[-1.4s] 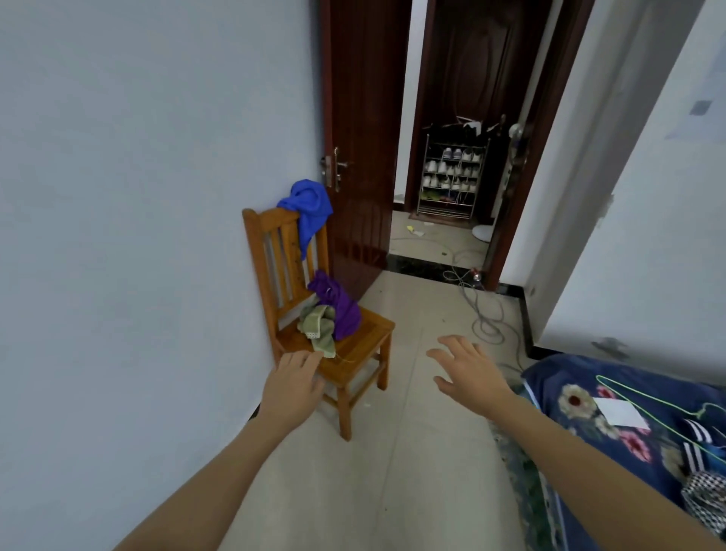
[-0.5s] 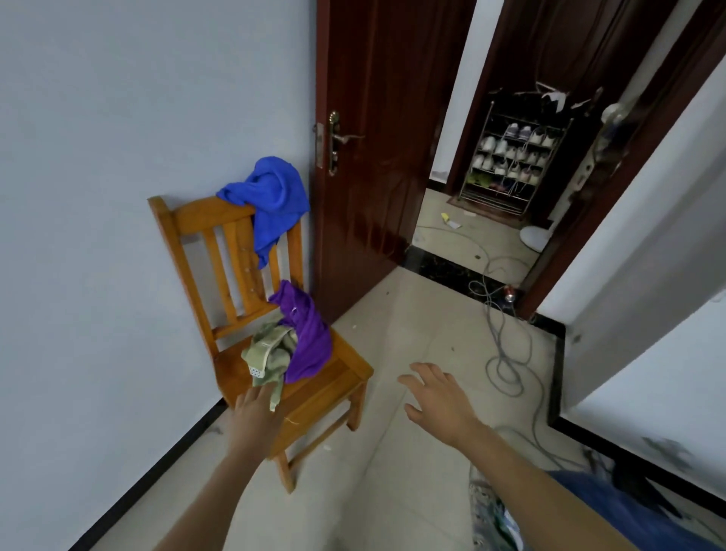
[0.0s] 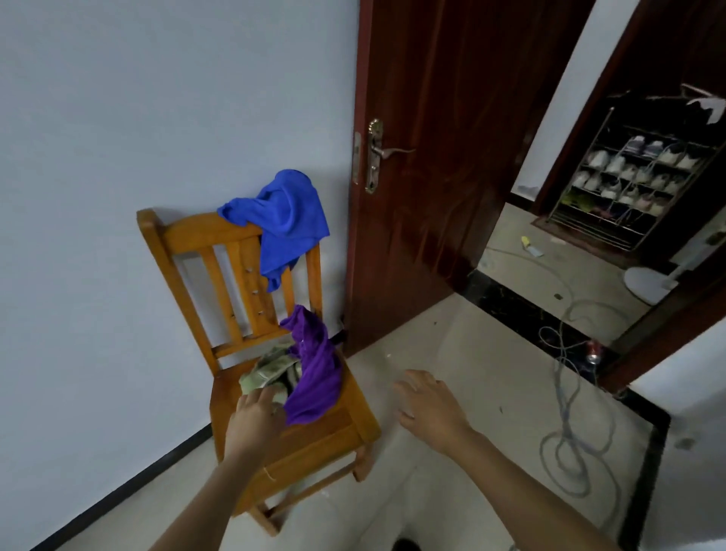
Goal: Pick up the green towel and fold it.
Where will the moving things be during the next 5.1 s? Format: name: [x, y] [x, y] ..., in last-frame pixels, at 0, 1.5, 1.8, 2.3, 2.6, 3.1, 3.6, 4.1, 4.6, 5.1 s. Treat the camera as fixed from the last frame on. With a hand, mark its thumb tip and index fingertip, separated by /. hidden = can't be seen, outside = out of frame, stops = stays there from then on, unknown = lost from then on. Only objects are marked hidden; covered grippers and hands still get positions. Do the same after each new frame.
green towel: [272, 374] [272, 374] [262, 393] [236, 365] [231, 337] [222, 302] [163, 278] [112, 249] [246, 273] [317, 362]
left hand: [287, 404]/[278, 380] [225, 418]/[211, 422] [237, 420]/[225, 427] [222, 369]/[177, 359] [182, 336]/[181, 323] [119, 265]/[128, 264] [90, 351]/[84, 350] outside [95, 349]/[111, 338] [312, 422]/[319, 418]
right hand: [395, 401]/[389, 375] [261, 382]/[244, 375] [257, 384]/[241, 383] [227, 344]/[208, 351] [202, 309]/[185, 309] [139, 241]/[125, 244] outside [48, 22]/[31, 26] [165, 124]/[182, 127] [292, 298]/[301, 300]

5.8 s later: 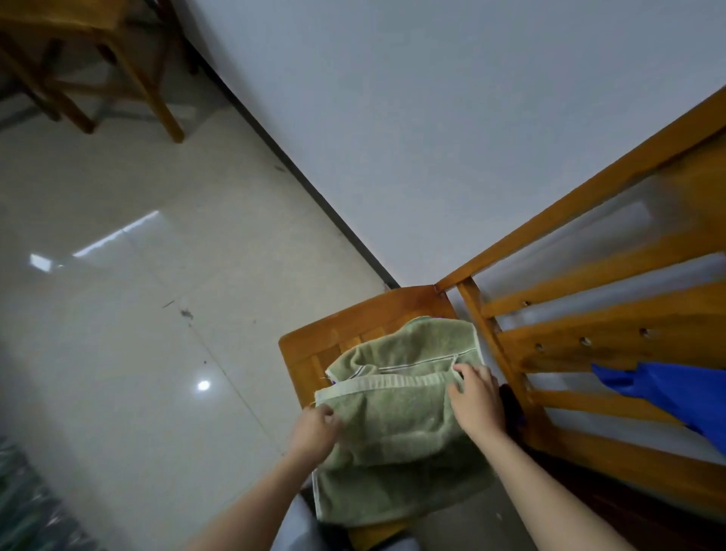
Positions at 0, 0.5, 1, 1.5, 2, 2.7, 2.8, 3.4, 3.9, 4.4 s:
green towel: [397, 423] [389, 412] [387, 403] [387, 399] [383, 400] [390, 410] [389, 415] [393, 392] [386, 387] [388, 388]
left hand: [339, 410]/[339, 412] [335, 357]/[328, 359] [299, 347]/[298, 332] [293, 342]/[287, 323] [318, 392]/[302, 372] [287, 421]/[297, 428] [292, 438]/[297, 446] [275, 349]/[281, 350] [285, 335]/[285, 334] [290, 333]/[291, 328]
right hand: [452, 378]/[452, 362] [421, 339]/[419, 312] [406, 342]/[402, 315] [428, 320]/[425, 313] [413, 351]/[418, 335] [471, 376]/[476, 358] [473, 389]/[472, 383] [476, 308]/[478, 302] [441, 303]/[442, 309] [416, 300]/[406, 285]

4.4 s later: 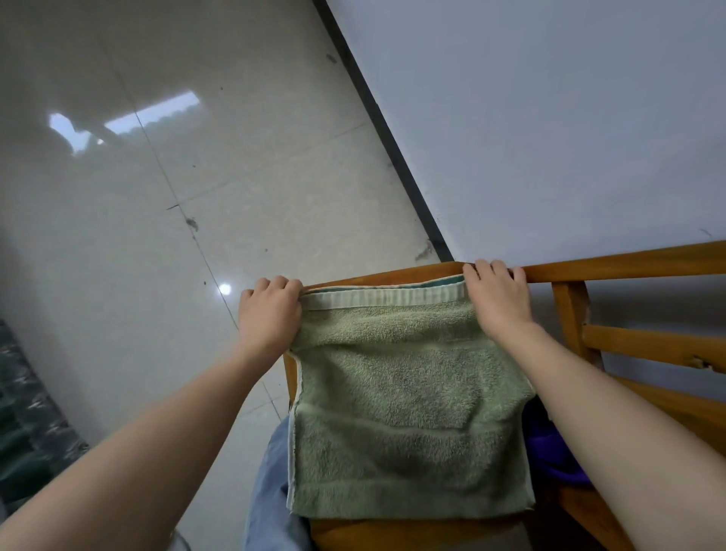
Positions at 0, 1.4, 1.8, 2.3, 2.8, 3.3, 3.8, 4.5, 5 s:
green towel: [408, 400] hidden outside [403, 493] [404, 432] [400, 427] [418, 436] [370, 416] [346, 408]

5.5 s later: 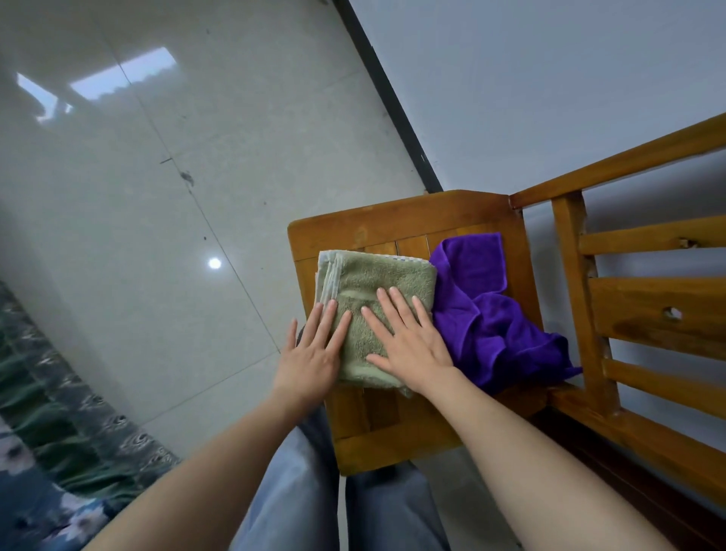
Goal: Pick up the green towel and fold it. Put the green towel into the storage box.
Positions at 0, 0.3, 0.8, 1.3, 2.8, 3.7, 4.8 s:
green towel: [372, 316] [372, 316] [372, 316] [411, 272] hidden hidden hidden
left hand: [341, 354]/[343, 312] [341, 370]/[345, 328] [330, 370]/[342, 342] [314, 323]/[369, 256] unknown
right hand: [368, 355]/[370, 303] [376, 368]/[378, 330] [389, 371]/[380, 353] [496, 288]/[474, 274] unknown

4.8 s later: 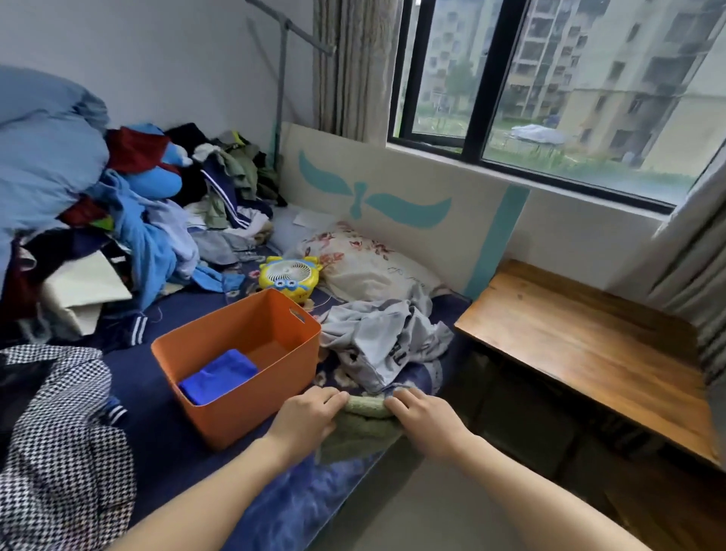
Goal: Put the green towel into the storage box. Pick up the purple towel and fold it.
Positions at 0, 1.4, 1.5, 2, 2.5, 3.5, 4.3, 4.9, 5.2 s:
green towel: [361, 424] [263, 312] [262, 319] [261, 326] [274, 353] [281, 350] [281, 350] hidden hidden
left hand: [322, 454]/[346, 407] [244, 328]/[248, 316] [249, 345]/[252, 331] [256, 352]/[258, 339] [275, 363]/[271, 368] [280, 243]/[277, 236] [260, 325]/[241, 331] outside outside
right hand: [406, 439]/[390, 410] [285, 306]/[273, 304] [295, 323]/[281, 319] [284, 321]/[285, 328] [292, 346]/[292, 348] [343, 257]/[334, 237] [285, 263]/[262, 258] outside outside

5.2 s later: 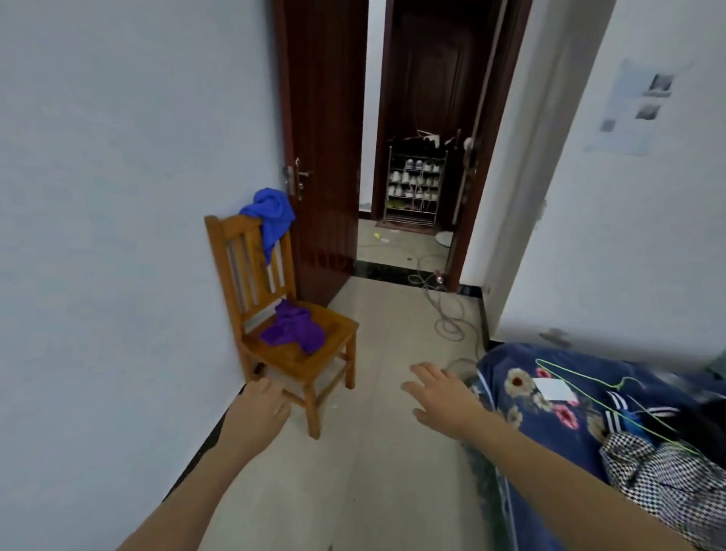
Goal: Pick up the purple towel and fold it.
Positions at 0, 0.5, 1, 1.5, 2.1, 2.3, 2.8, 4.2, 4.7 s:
purple towel: [295, 327] [295, 327] [295, 327] [295, 327] [295, 327] [295, 327] [295, 327] [299, 324] [297, 265]
left hand: [284, 406]/[280, 408] [324, 349]/[321, 346] [346, 324]/[334, 316] [319, 288]/[309, 286] [317, 265]/[307, 266] [319, 271]/[310, 274] [337, 287]/[329, 292] [318, 337]/[314, 343] [316, 281]/[313, 275]
right hand: [412, 399]/[399, 371] [430, 332]/[418, 314] [418, 297]/[405, 287] [392, 247]/[383, 241] [360, 241]/[349, 234] [355, 243]/[342, 240] [339, 258]/[326, 260] [290, 320]/[282, 328] [273, 248]/[266, 243]

